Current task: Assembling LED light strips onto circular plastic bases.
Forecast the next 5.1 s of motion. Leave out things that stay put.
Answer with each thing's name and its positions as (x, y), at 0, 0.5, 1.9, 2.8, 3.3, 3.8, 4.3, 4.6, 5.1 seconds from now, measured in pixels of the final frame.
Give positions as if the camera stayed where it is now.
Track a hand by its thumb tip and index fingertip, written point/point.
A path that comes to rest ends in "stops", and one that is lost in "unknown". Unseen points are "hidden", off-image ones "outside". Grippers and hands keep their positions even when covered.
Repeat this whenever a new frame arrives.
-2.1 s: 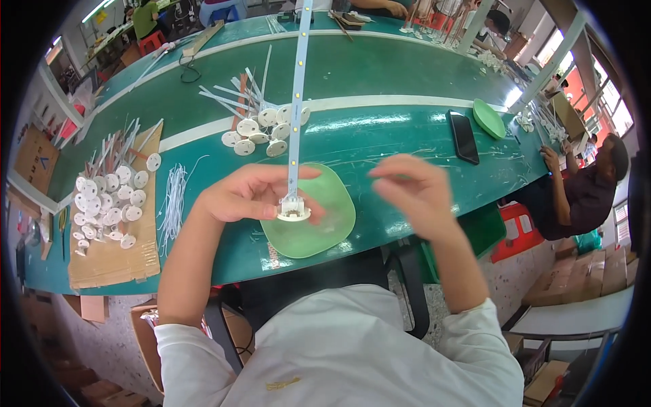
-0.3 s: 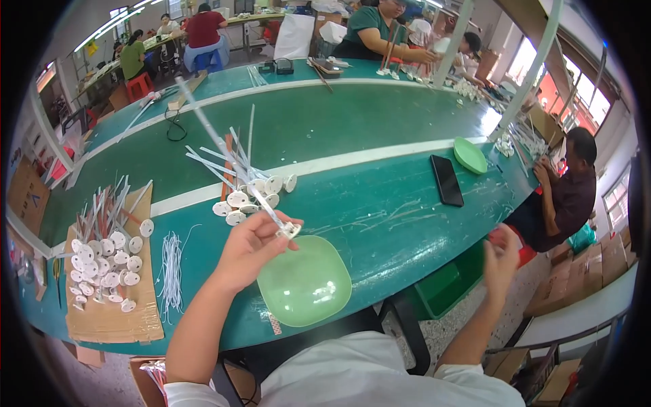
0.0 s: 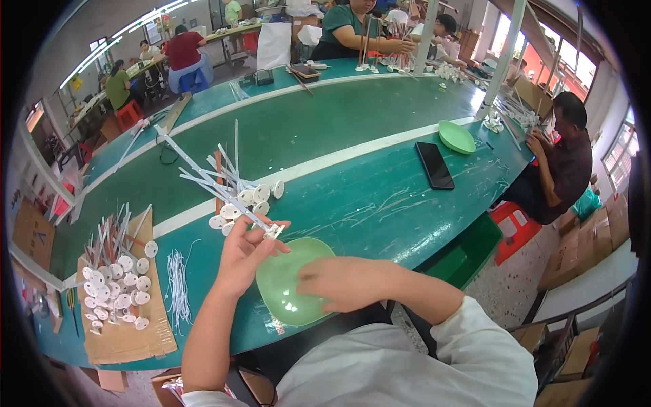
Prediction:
LED strip with round white base: (224, 191) (222, 200) (227, 217) (229, 220) (231, 223) (231, 210) (240, 197) (68, 235) hidden
left hand: (272, 239)/(269, 219) (283, 247)/(276, 225) (273, 250)/(266, 216) (278, 253)/(271, 220) (279, 261)/(286, 226) (280, 261)/(288, 239) (288, 266)/(297, 239) (65, 236)/(74, 244) (84, 305)/(88, 312)
right hand: (321, 302)/(303, 292) (317, 287)/(312, 284) (306, 258)/(297, 252) (317, 264)/(314, 257) (307, 267)/(304, 258) (299, 265)/(294, 256) (301, 259)/(303, 259) (366, 239)/(366, 243) (405, 222)/(403, 231)

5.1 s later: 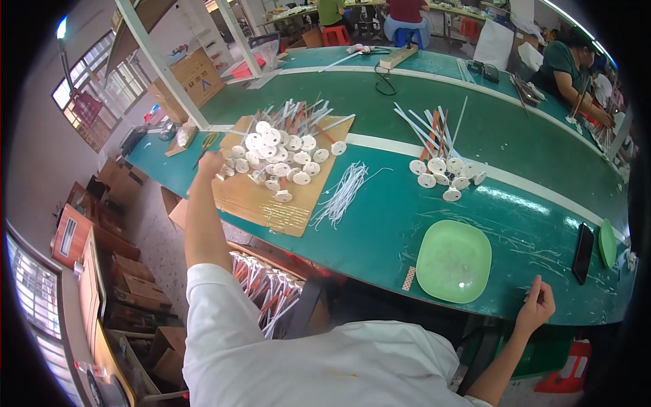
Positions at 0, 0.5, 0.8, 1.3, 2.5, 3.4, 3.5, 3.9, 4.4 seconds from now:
LED strip with round white base: hidden hidden hidden (442, 150) (428, 237) (414, 233) (411, 238) (409, 246) (429, 233)
left hand: (219, 151)/(217, 158) (298, 144)/(294, 141) (430, 172)/(431, 154) (428, 177)/(430, 168) (406, 306)/(411, 294) (399, 296)/(408, 289) (397, 297)/(407, 291) (397, 298)/(404, 296) (394, 290)/(404, 279)
right hand: (539, 278)/(532, 284) (536, 273)/(532, 274) (524, 271)/(527, 270) (519, 272)/(523, 271) (431, 307)/(436, 297) (419, 315)/(425, 304) (420, 316)/(424, 306) (424, 319)/(423, 310) (432, 314)/(435, 306)

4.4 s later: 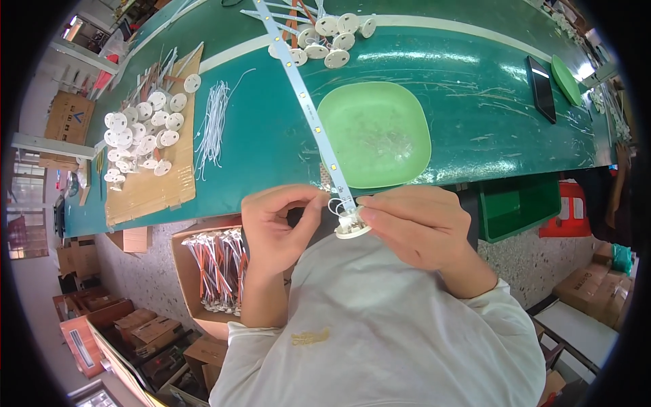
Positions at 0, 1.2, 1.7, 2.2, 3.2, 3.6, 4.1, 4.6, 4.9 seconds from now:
LED strip with round white base: (311, 117) (240, 83) (250, 58) (303, 115) (284, 158) (256, 134) (308, 124) (315, 152) (323, 172)
left hand: (316, 205)/(321, 188) (320, 160)/(314, 129) (341, 140)/(335, 85) (362, 166)/(368, 117) (391, 214)/(348, 141) (310, 197)/(290, 116) (386, 202)/(356, 124) (359, 207)/(348, 155) (378, 227)/(354, 170)
right hand: (372, 220)/(367, 211) (383, 141)/(379, 137) (367, 176)/(372, 165) (403, 171)/(410, 164) (404, 199)/(408, 201) (375, 239)/(371, 223) (375, 233)/(368, 214) (409, 207)/(416, 198) (410, 211)/(418, 205)

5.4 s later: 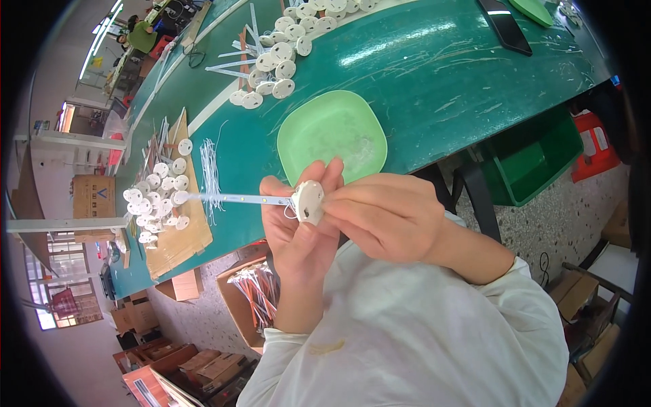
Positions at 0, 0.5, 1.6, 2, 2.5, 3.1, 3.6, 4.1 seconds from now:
LED strip with round white base: (254, 199) (194, 204) (135, 210) (130, 211) (128, 200) (133, 180) hidden hidden
left hand: (311, 229)/(280, 190) (304, 235)/(270, 192) (137, 197)/(139, 214) (142, 200)/(140, 205) (135, 196)/(137, 201) (139, 182)/(139, 188) (115, 197)/(119, 210) (244, 195)/(240, 193)
right hand: (343, 211)/(337, 205) (339, 198)/(331, 197) (443, 94)/(447, 92) (445, 96)/(448, 95) (446, 98)/(449, 96) (449, 99)/(453, 99) (441, 101)/(444, 97) (439, 111)/(441, 100)

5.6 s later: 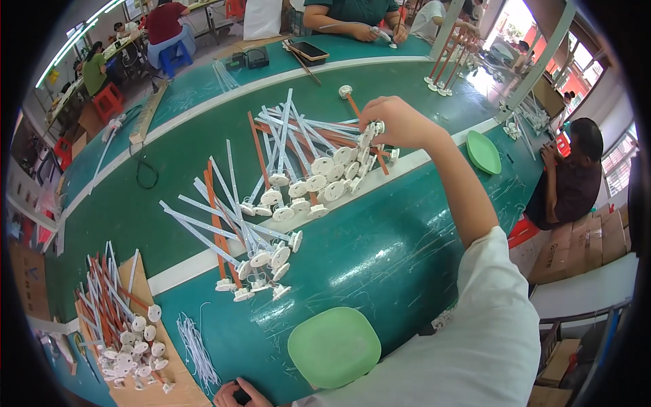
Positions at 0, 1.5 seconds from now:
LED strip with round white base: (364, 126) (250, 217)
left hand: (237, 378)/(241, 387) (316, 359)/(289, 312)
right hand: (378, 142)/(366, 129) (371, 323)/(368, 323)

